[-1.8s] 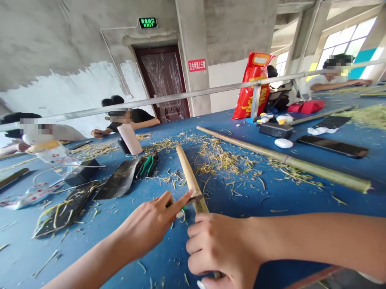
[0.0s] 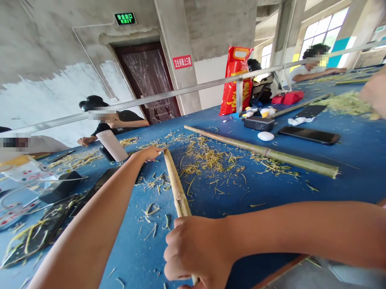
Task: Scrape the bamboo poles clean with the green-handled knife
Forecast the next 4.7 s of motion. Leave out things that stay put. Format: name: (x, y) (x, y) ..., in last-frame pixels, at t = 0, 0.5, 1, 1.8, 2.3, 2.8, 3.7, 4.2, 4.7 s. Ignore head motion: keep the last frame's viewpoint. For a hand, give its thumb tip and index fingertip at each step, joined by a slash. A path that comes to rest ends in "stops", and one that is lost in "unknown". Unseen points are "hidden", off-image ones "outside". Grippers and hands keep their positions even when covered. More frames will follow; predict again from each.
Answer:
short scraped bamboo pole: (180, 201) (178, 201) (178, 206) (178, 206) (179, 205) (178, 204) (177, 207) (169, 207) (179, 214)
green-handled knife: (157, 152) (150, 154) (151, 181) (146, 172) (158, 196) (161, 217) (149, 212) (148, 214) (148, 216)
left hand: (162, 155)/(163, 150) (155, 154)/(154, 155) (170, 165)/(162, 180) (157, 175)/(155, 173) (160, 197)/(170, 183) (156, 230)/(169, 212) (150, 219)/(146, 223) (154, 219)/(148, 216) (153, 219)/(144, 218)
right hand: outside/(191, 277) outside/(192, 279) outside/(194, 283) outside/(195, 283) outside/(195, 281) outside/(194, 281) outside/(193, 281) (166, 250)/(176, 248) (176, 245)/(183, 211)

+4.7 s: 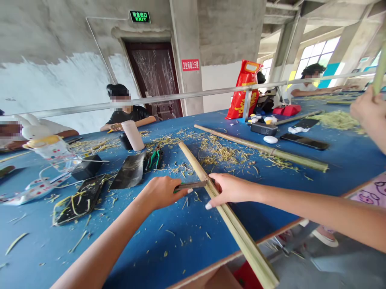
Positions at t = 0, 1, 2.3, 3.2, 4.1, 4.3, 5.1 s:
short scraped bamboo pole: (209, 185) (219, 151) stops
green-handled knife: (181, 187) (202, 158) (205, 160) stops
left hand: (188, 188)/(175, 190) (206, 162)/(197, 158) (212, 163)/(201, 158) stops
right hand: (211, 204)/(210, 185) (222, 162)/(222, 154) (220, 158)/(225, 156) (219, 156)/(225, 156) stops

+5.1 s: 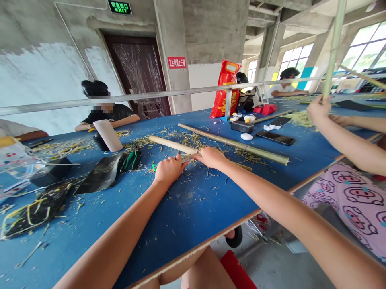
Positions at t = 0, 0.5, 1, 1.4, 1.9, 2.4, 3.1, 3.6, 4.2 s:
short scraped bamboo pole: (198, 153) (200, 153) (200, 151) (195, 154) (191, 165) (185, 170) stops
green-handled knife: (182, 160) (182, 161) (182, 160) (175, 161) (170, 172) (166, 179) (168, 178) stops
left hand: (188, 163)/(177, 161) (187, 164)/(178, 159) (187, 163)/(178, 159) (181, 157)/(177, 145) (176, 175)/(180, 162) (170, 183)/(176, 168) (170, 183)/(174, 168) (171, 183)/(175, 167) (171, 180)/(174, 165)
right hand: (193, 157)/(203, 157) (195, 160)/(204, 155) (197, 159)/(205, 152) (194, 161)/(203, 155) (195, 175)/(197, 166) (185, 181)/(193, 172) (184, 176)/(195, 173) (185, 176)/(195, 172) (185, 173)/(197, 172)

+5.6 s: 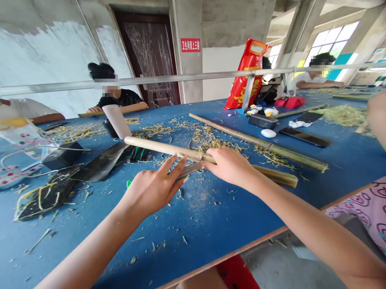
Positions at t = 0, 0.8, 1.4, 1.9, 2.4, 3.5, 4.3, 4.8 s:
short scraped bamboo pole: (201, 157) (200, 161) (198, 163) (197, 165) (198, 168) (225, 111) (241, 108) (237, 116)
green-handled knife: (179, 174) (180, 177) (179, 176) (167, 162) (148, 157) (169, 154) (222, 118) (219, 123)
left hand: (181, 181)/(185, 161) (184, 181)/(184, 162) (183, 182)/(183, 163) (170, 169)/(169, 152) (156, 159)/(152, 150) (178, 159)/(171, 147) (227, 121)/(221, 113) (223, 127)/(217, 123)
right hand: (205, 165)/(211, 164) (196, 169)/(207, 167) (195, 170)/(206, 170) (198, 174)/(210, 169) (200, 163)/(213, 172) (221, 127)/(220, 121) (233, 113)/(235, 113) (229, 121)/(232, 122)

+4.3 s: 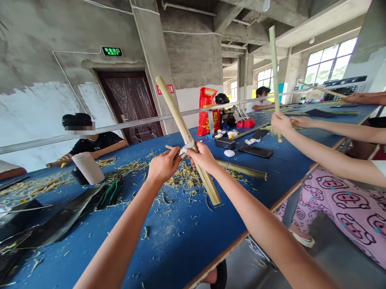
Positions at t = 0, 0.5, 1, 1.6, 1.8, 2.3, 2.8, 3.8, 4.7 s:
short scraped bamboo pole: (190, 144) (192, 149) (190, 153) (188, 170) (190, 171) (190, 172) (189, 173) (190, 171) (181, 180)
green-handled knife: (179, 153) (181, 155) (175, 159) (165, 172) (170, 176) (172, 175) (173, 179) (177, 177) (166, 180)
left hand: (181, 156)/(179, 149) (184, 159)/(181, 155) (179, 161)/(180, 156) (170, 174)/(168, 180) (172, 179)/(176, 178) (173, 178)/(182, 169) (172, 181)/(181, 172) (175, 179)/(183, 171) (162, 184)/(172, 176)
right hand: (183, 149)/(188, 148) (186, 154)/(190, 154) (185, 157)/(188, 156) (189, 177)/(188, 172) (190, 178)/(190, 174) (192, 177)/(191, 174) (190, 180)/(192, 175) (190, 178)/(193, 176) (182, 184)/(185, 185)

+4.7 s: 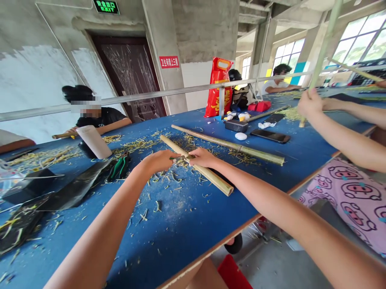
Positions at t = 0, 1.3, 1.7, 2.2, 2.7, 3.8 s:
green-handled knife: (174, 158) (177, 163) (179, 164) (177, 165) (168, 170) (175, 165)
left hand: (170, 161)/(180, 155) (174, 168)/(182, 158) (176, 170)/(182, 158) (175, 169)/(180, 158) stops

